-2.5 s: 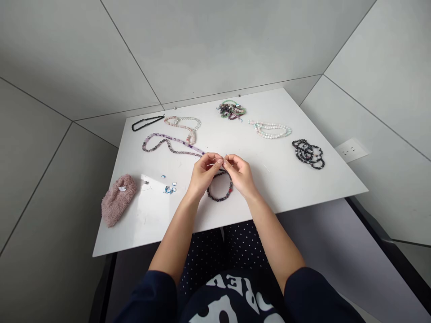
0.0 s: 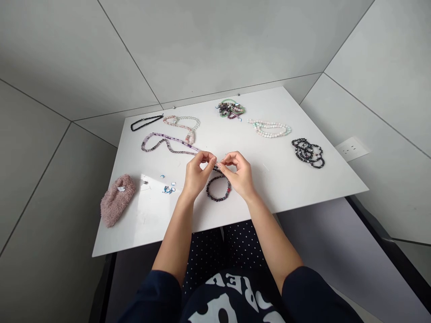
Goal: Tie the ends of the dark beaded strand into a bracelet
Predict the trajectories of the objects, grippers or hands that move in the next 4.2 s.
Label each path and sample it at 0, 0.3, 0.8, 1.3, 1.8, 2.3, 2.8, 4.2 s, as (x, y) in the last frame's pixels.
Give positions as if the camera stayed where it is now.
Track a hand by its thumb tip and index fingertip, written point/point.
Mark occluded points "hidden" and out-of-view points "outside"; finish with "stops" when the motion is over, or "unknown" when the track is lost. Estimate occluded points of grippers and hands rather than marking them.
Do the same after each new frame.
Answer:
right hand: (219, 164)/(224, 162) (219, 165)/(219, 166) (220, 163)/(215, 159) (221, 161)/(217, 163) (222, 160)/(218, 163) (223, 160)/(218, 161) (222, 162)/(219, 161) (222, 159)/(223, 161)

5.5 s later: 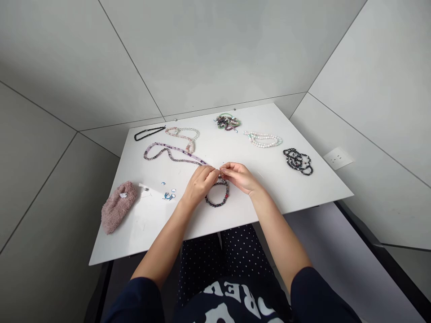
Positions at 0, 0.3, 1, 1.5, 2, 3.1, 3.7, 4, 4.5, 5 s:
dark beaded strand: (217, 191) (217, 191) (218, 192) (218, 191) (218, 191) (217, 189) (218, 190) (218, 190) (218, 191) (224, 180)
left hand: (217, 175)/(221, 175) (216, 178)/(222, 176) (218, 178)/(223, 180) (217, 173)/(215, 176) (219, 171)/(212, 175) (209, 164)/(197, 167) (211, 167)/(201, 174) (207, 165)/(194, 172) (218, 169)/(209, 171) (219, 165)/(208, 170)
right hand: (221, 170)/(221, 171) (221, 170)/(221, 172) (222, 171)/(222, 171) (221, 171)/(227, 163) (220, 173)/(220, 170) (234, 160)/(235, 162) (231, 162)/(232, 163) (237, 159)/(238, 161) (227, 164)/(227, 165) (203, 197)/(203, 196)

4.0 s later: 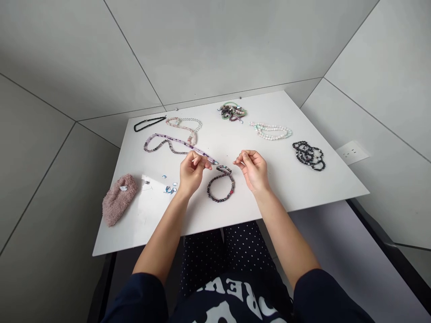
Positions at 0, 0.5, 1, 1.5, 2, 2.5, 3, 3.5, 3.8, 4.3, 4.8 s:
dark beaded strand: (221, 185) (221, 186) (228, 174) (223, 181) (223, 181) (224, 183) (219, 183) (222, 182) stops
left hand: (210, 158)/(196, 166) (222, 163)/(212, 165) (222, 158)/(211, 164) (212, 157)/(203, 163) (212, 156)/(204, 162) (214, 157)/(204, 163) (218, 149)/(207, 152) (217, 151)/(208, 152) (214, 148)/(204, 150) (212, 148)/(213, 153) (223, 152)/(221, 153)
right hand: (243, 152)/(244, 154) (232, 158)/(232, 159) (205, 193)/(205, 192) (189, 216)/(189, 213) (188, 218)/(193, 218) (191, 223)/(191, 224) (218, 153)/(212, 151) (221, 156)/(219, 157) (219, 159)/(219, 160) (226, 152)/(225, 155) (222, 154)/(221, 156)

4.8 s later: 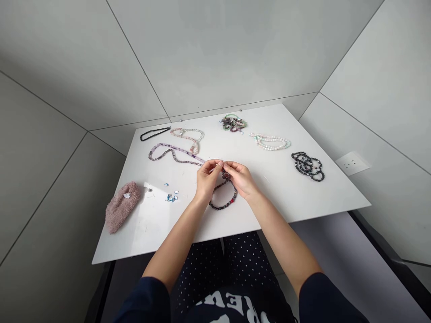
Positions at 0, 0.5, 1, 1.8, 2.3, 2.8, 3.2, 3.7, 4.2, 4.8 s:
right hand: (223, 164)/(222, 166) (229, 160)/(229, 161) (225, 165)/(224, 165) (223, 168)/(222, 168) (223, 168)/(222, 165) (223, 167)/(219, 165) (224, 166)/(221, 168) stops

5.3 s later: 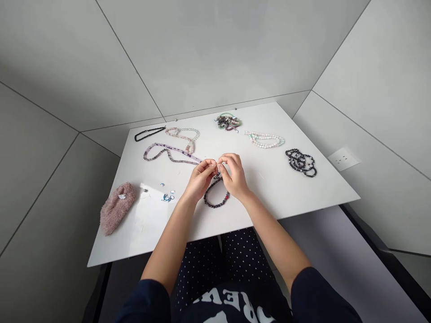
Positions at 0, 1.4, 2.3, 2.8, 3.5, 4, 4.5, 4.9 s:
left hand: (217, 164)/(215, 166) (208, 158)/(204, 162) (221, 169)/(222, 170) (212, 161)/(209, 162) (213, 161)/(203, 159) (206, 159)/(197, 158) (206, 160)/(193, 163) (216, 165)/(203, 167)
right hand: (220, 164)/(217, 163) (228, 157)/(228, 158) (225, 160)/(225, 160) (221, 161)/(219, 159) (215, 165)/(215, 167) (221, 161)/(222, 163) (222, 161)/(223, 162) (215, 167)/(216, 169)

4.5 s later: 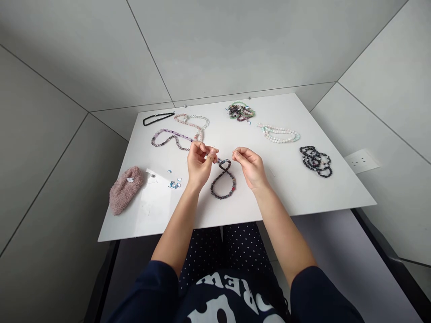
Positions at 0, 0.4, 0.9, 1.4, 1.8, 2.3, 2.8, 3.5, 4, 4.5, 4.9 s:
left hand: (218, 149)/(204, 152) (228, 156)/(214, 157) (231, 158)/(218, 159) (231, 158)/(217, 152) (228, 155)/(224, 155) (230, 155)/(224, 158) (227, 153)/(222, 157) (218, 148)/(213, 151) (213, 146)/(209, 149) (229, 155)/(229, 155) (227, 153)/(224, 154)
right hand: (234, 152)/(235, 153) (226, 157)/(226, 160) (224, 159)/(222, 160) (224, 161)/(222, 161) (226, 161)/(224, 161) (228, 157)/(227, 163) (226, 156)/(224, 159) (219, 165)/(220, 156) (225, 159)/(227, 151) (231, 155)/(238, 152) (235, 152)/(241, 152)

